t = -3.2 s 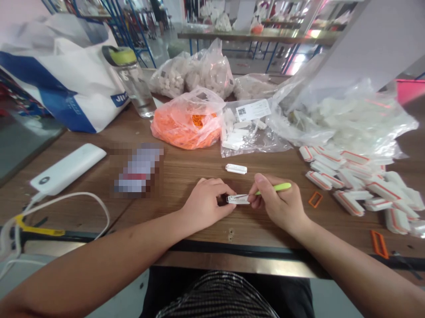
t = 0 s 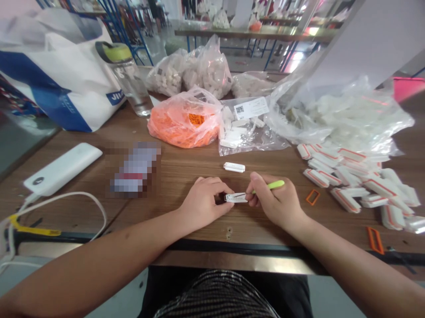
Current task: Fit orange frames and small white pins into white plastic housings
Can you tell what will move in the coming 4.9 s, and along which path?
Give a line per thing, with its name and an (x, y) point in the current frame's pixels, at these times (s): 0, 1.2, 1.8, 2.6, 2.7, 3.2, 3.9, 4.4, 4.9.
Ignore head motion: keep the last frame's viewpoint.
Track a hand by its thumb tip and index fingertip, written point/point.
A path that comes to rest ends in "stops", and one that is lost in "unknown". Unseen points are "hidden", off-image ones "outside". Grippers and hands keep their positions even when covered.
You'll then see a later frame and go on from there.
green-handled pick tool: (266, 187) (270, 189) (274, 192) (271, 190) (276, 187) (277, 187) (267, 190) (276, 185) (270, 187)
right hand: (252, 176)/(250, 197) (255, 175)/(252, 198) (258, 178)/(253, 201) (255, 173)/(252, 195) (258, 173)/(253, 196) (261, 172)/(256, 194) (253, 177)/(252, 198) (260, 170)/(257, 193) (256, 174)/(255, 197)

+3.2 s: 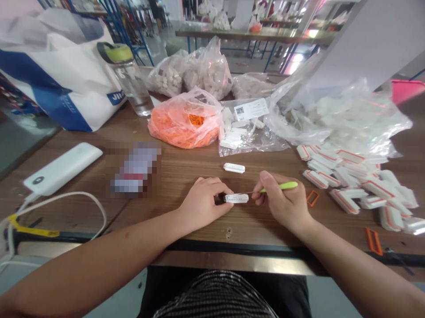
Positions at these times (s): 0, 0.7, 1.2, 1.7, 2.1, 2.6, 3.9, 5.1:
green-handled pick tool: (276, 187) (266, 191) (275, 186) (270, 187) (281, 187) (273, 185) (279, 185) (274, 185)
right hand: (261, 172)/(255, 195) (252, 178)/(251, 199) (260, 171)/(257, 193) (255, 175)/(254, 197) (264, 172)/(258, 195) (258, 171)/(255, 194) (263, 169)/(257, 191) (260, 172)/(256, 193)

